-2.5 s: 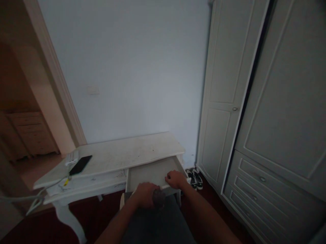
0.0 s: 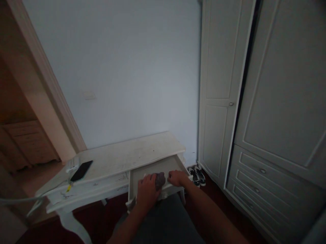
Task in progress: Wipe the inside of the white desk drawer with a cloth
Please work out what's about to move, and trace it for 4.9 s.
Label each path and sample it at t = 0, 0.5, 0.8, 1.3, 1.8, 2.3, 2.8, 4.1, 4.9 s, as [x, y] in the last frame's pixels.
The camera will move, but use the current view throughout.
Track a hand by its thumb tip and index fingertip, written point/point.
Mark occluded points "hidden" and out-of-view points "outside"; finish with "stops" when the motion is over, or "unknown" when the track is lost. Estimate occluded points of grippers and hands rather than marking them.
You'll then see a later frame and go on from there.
gray-brown cloth with cream trim: [157, 182] [141, 199] [129, 194] [130, 188] [151, 192] [153, 202] [155, 213] [179, 176] [180, 191]
left hand: [159, 188]/[157, 177] [134, 209]/[144, 195] [128, 191]/[129, 180] [134, 180]/[133, 176] [148, 202]/[151, 190] [146, 212]/[152, 200] [148, 217]/[156, 207] [153, 175]/[153, 175] unknown
right hand: [169, 180]/[169, 178] [168, 179]/[169, 179] [168, 180]/[169, 180] [167, 178]/[169, 179] [168, 177]/[170, 179] [167, 176]/[170, 179] [168, 176]/[170, 179] [177, 172]/[180, 161] [181, 193]/[181, 183]

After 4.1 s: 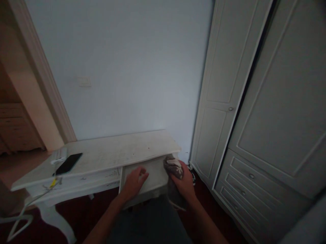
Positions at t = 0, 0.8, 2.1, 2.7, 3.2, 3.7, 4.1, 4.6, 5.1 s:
gray-brown cloth with cream trim: [173, 176] [172, 191] [163, 197] [160, 192] [167, 186] [176, 183] [144, 188] [146, 185] [145, 186]
right hand: [172, 172]/[176, 161] [173, 193]/[174, 182] [165, 198]/[166, 191] [160, 200]/[160, 190] [166, 189]/[167, 182] [172, 177]/[172, 172] [145, 194]/[144, 182] [151, 194]/[148, 180] [147, 198]/[146, 180]

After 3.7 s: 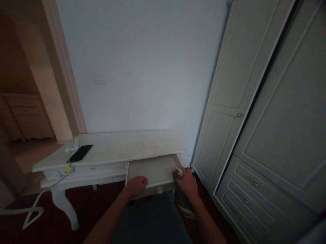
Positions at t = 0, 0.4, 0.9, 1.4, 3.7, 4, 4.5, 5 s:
gray-brown cloth with cream trim: [180, 183] [148, 184] [151, 182] [150, 182] [175, 182] [164, 182] [179, 181] [175, 184]
right hand: [176, 176]/[176, 172] [149, 190]/[149, 179] [155, 191]/[153, 177] [151, 194]/[151, 177] [174, 185]/[175, 178] [163, 186]/[166, 179] [176, 183]/[178, 177] [175, 189]/[175, 181]

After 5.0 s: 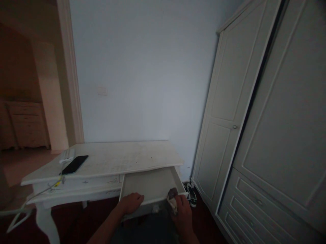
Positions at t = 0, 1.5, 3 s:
gray-brown cloth with cream trim: [172, 201] [155, 208] [159, 200]
left hand: [143, 197]/[141, 202] [143, 196]/[141, 203] [143, 190]/[143, 186]
right hand: [172, 207]/[173, 197] [162, 215]/[160, 204] [156, 189]/[158, 181]

